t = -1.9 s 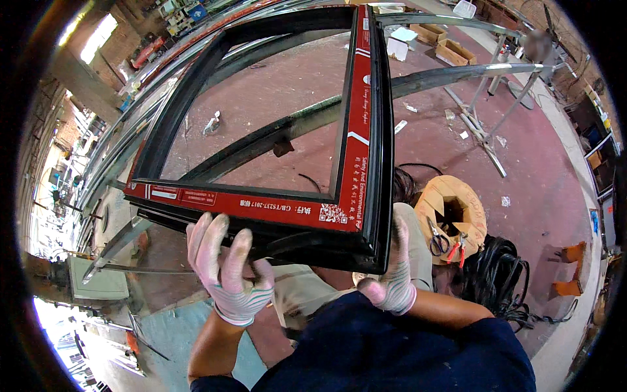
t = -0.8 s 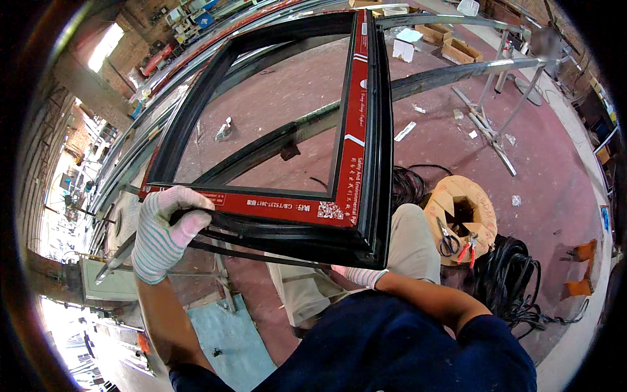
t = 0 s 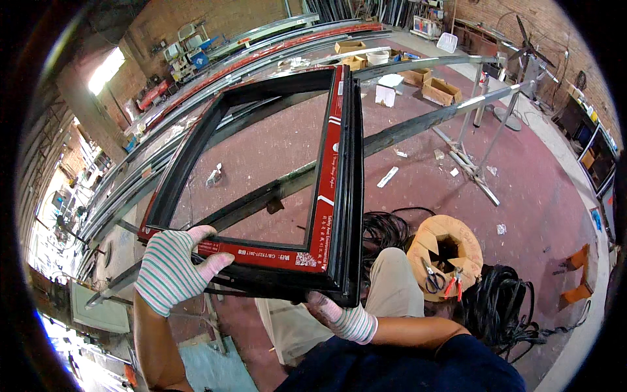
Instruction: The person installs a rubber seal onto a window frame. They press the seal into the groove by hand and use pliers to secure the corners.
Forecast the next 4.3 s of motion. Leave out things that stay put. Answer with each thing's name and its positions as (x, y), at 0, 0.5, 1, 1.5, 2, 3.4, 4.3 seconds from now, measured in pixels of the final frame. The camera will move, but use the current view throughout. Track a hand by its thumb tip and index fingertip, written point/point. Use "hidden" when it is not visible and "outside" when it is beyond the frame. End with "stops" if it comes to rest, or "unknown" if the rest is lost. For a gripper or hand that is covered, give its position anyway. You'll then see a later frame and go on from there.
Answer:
black window frame with red tape: (265, 186) (295, 168) (319, 162) (319, 169) (320, 169) (326, 169) (318, 170)
black rubber seal strip: (250, 295) (314, 295) (282, 301) (306, 287) (295, 299) (306, 295) (319, 293)
left hand: (233, 259)/(207, 228) (291, 247)/(272, 217) (306, 236)/(304, 221) (320, 245)/(321, 211) (369, 228)/(363, 194) (365, 228)/(357, 196) (345, 237)/(327, 205)
right hand: (310, 294)/(301, 286) (380, 252)/(367, 242) (292, 324)/(283, 302) (291, 306)/(295, 269) (290, 309)/(276, 290) (307, 309)/(295, 290) (433, 274)/(440, 255)

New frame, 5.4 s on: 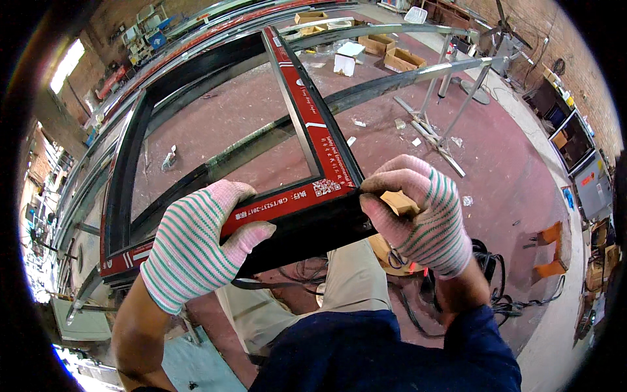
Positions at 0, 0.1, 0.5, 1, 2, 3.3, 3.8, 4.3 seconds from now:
black window frame with red tape: (225, 152) (225, 155) (218, 166) (202, 163) (202, 160) (201, 166) (201, 175) (207, 181)
left hand: (271, 232)/(247, 195) (273, 230)/(248, 193) (270, 227)/(247, 192) (224, 234)/(212, 201) (270, 235)/(287, 211) (280, 217)/(251, 176) (271, 211)/(254, 168) (257, 193)/(256, 174)
right hand: (370, 202)/(372, 188) (373, 199)/(376, 186) (366, 194)/(371, 184) (407, 206)/(403, 198) (335, 265)/(337, 258) (348, 239)/(346, 231) (326, 226)/(317, 209) (308, 232)/(304, 215)

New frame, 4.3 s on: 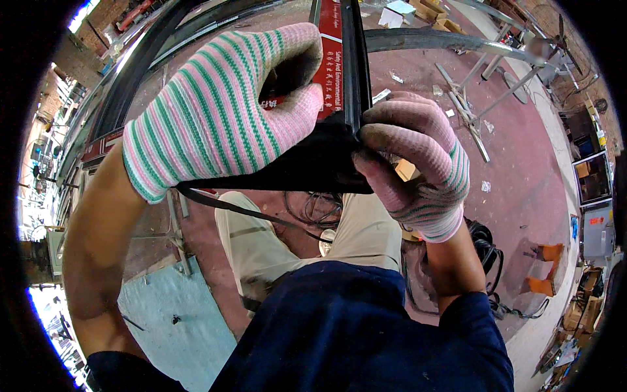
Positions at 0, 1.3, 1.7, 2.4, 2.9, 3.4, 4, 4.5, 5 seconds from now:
black window frame with red tape: (240, 64) (235, 55) (231, 52) (231, 49) (227, 53) (226, 54) (230, 59) (232, 52) (229, 53)
black rubber seal strip: (260, 215) (260, 215) (260, 215) (260, 215) (260, 215) (260, 215) (250, 219) (248, 213) (243, 215)
left hand: (306, 90)/(308, 68) (312, 99)/(298, 81) (318, 114)/(304, 81) (331, 139)/(301, 86) (278, 139)/(278, 89) (181, 170)/(175, 132) (171, 169)/(151, 146) (170, 170)/(155, 159) (172, 176)/(157, 161)
right hand: (358, 156)/(365, 130) (353, 158)/(370, 143) (362, 166)/(378, 144) (382, 155)/(390, 140) (398, 175)/(401, 171) (385, 190)/(377, 180) (348, 207)/(345, 196) (323, 227)/(322, 221) (316, 241)/(318, 236)

